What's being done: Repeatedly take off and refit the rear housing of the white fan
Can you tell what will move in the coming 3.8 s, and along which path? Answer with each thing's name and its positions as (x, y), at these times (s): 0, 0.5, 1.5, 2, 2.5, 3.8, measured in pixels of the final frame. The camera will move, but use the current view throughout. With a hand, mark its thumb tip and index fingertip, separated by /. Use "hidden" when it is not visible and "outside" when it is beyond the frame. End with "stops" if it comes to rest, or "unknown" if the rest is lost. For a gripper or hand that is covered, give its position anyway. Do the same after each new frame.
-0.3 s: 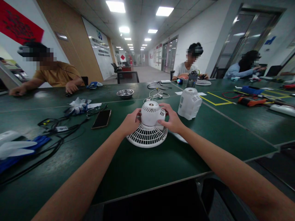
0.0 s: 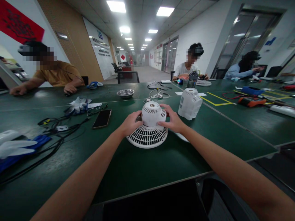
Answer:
left hand: (144, 122)/(146, 114) (149, 125)/(147, 115) (148, 124)/(146, 112) (152, 132)/(146, 104) stops
right hand: (158, 123)/(159, 105) (157, 124)/(156, 107) (156, 126)/(158, 104) (160, 129)/(156, 105) (160, 129)/(156, 108) (158, 129)/(155, 107)

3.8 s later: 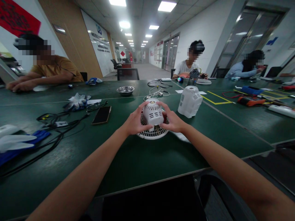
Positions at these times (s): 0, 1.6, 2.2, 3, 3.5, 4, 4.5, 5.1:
white fan grille with motor: (153, 127) (150, 113) (147, 113) stops
white vented rear housing: (153, 112) hidden (172, 106) (172, 108) hidden hidden hidden hidden
white vented rear housing: hidden hidden hidden hidden hidden hidden (198, 87) (170, 103)
stack of white housings: (190, 102) (190, 102) (190, 102) (190, 89) (177, 94) (190, 96) (190, 97) (190, 99)
left hand: (152, 128)/(148, 102) (139, 109)/(137, 109) (137, 111)/(135, 110) stops

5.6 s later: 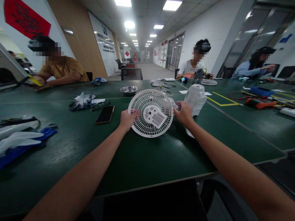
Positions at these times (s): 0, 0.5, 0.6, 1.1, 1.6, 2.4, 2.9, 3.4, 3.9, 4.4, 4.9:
white fan grille with motor: (151, 113) (150, 110) (151, 108) (148, 125) (149, 125) (148, 130) (148, 130) (147, 134) (147, 134) (147, 133) (152, 130)
white vented rear housing: (172, 106) (171, 105) (171, 105) (171, 105) (168, 106) (154, 107) (153, 114) stops
left hand: (140, 111)/(138, 111) (137, 106)/(136, 108) (129, 102)/(135, 108) (138, 112)/(140, 113) (139, 111)/(137, 113) (143, 109)/(147, 108) (150, 121)/(147, 115) (148, 125)/(147, 118) (149, 125)/(148, 117) (149, 125)/(150, 115) (150, 125)/(148, 100)
right hand: (171, 107)/(175, 106) (162, 110)/(159, 110) (164, 109)/(165, 103) (160, 122)/(162, 108) (170, 112)/(175, 101) (162, 117)/(165, 102) (160, 121)/(161, 105) (158, 124)/(158, 107) (158, 123)/(157, 107) (157, 124)/(158, 107) (160, 126)/(159, 104)

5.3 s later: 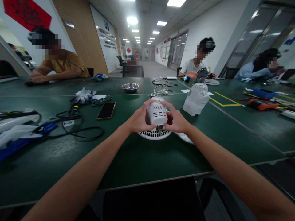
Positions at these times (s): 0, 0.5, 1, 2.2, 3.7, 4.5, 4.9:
white fan grille with motor: (155, 128) (155, 128) (155, 125) (157, 111) stops
white vented rear housing: (157, 112) (157, 112) (160, 111) (172, 109) (180, 106) hidden hidden
stack of white housings: (196, 99) (196, 99) (196, 99) (196, 99) (201, 86) (184, 91) (193, 93)
left hand: (155, 127)/(154, 100) (155, 127)/(154, 101) (154, 117)/(149, 99) (146, 108)/(144, 109) (144, 110)/(143, 110) stops
right hand: (163, 126)/(161, 103) (164, 126)/(160, 103) (163, 120)/(166, 98) (173, 106)/(171, 101) (191, 96)/(208, 91) (177, 102)/(188, 96) (187, 101)/(200, 95)

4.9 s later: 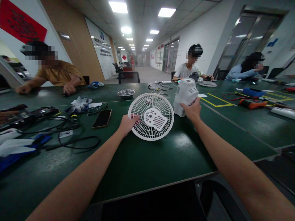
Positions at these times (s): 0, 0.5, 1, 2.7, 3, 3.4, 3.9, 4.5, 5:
white fan grille with motor: (151, 117) (151, 117) (151, 117) (151, 117) (151, 117) (151, 116) (151, 116) (151, 110) (145, 127)
white vented rear housing: hidden (199, 90) (201, 90) (201, 88) (203, 86) (172, 108) (170, 109) stops
stack of white housings: (185, 97) (192, 100) (194, 99) (192, 100) (191, 102) stops
left hand: (139, 116)/(139, 116) (139, 116)/(139, 116) (139, 116)/(139, 116) (139, 116)/(139, 117) (139, 116)/(139, 116) (139, 117)/(139, 117) (140, 116)/(139, 116) (130, 108)/(135, 113) (132, 113)/(137, 116)
right hand: (181, 104)/(193, 98) (193, 99)/(206, 94) (196, 97)/(208, 92) (194, 98)/(210, 90) (195, 96)/(214, 87) (169, 111)/(176, 106) (168, 109)/(171, 106) (165, 109)/(161, 108) (155, 127)/(157, 111)

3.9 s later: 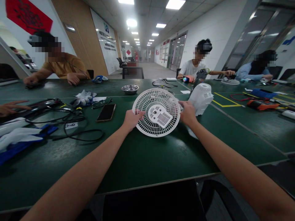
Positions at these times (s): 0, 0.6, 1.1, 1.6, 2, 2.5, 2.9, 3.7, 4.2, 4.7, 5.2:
white fan grille with motor: (156, 113) (157, 107) (150, 123) (150, 126) (150, 126) (150, 125) (151, 127) (150, 133) (150, 132) (150, 132) (154, 130)
white vented rear housing: (176, 106) (176, 105) (176, 105) (174, 106) (175, 104) (174, 103) (159, 108) (158, 114) stops
left hand: (145, 112)/(144, 112) (135, 103)/(140, 108) (137, 109)/(142, 111) (140, 112)/(143, 113) (140, 112)/(142, 113) (140, 112)/(142, 113) (140, 112)/(143, 113) (153, 122)/(151, 114) (152, 125)/(150, 117) (152, 124)/(151, 116) (150, 124)/(151, 103)
right hand: (174, 107)/(177, 104) (171, 106)/(167, 105) (160, 124)/(163, 108) (173, 109)/(178, 99) (179, 103)/(180, 102) (183, 101)/(174, 103) (162, 118)/(168, 99) (162, 123)/(162, 102) (160, 124)/(161, 103) stops

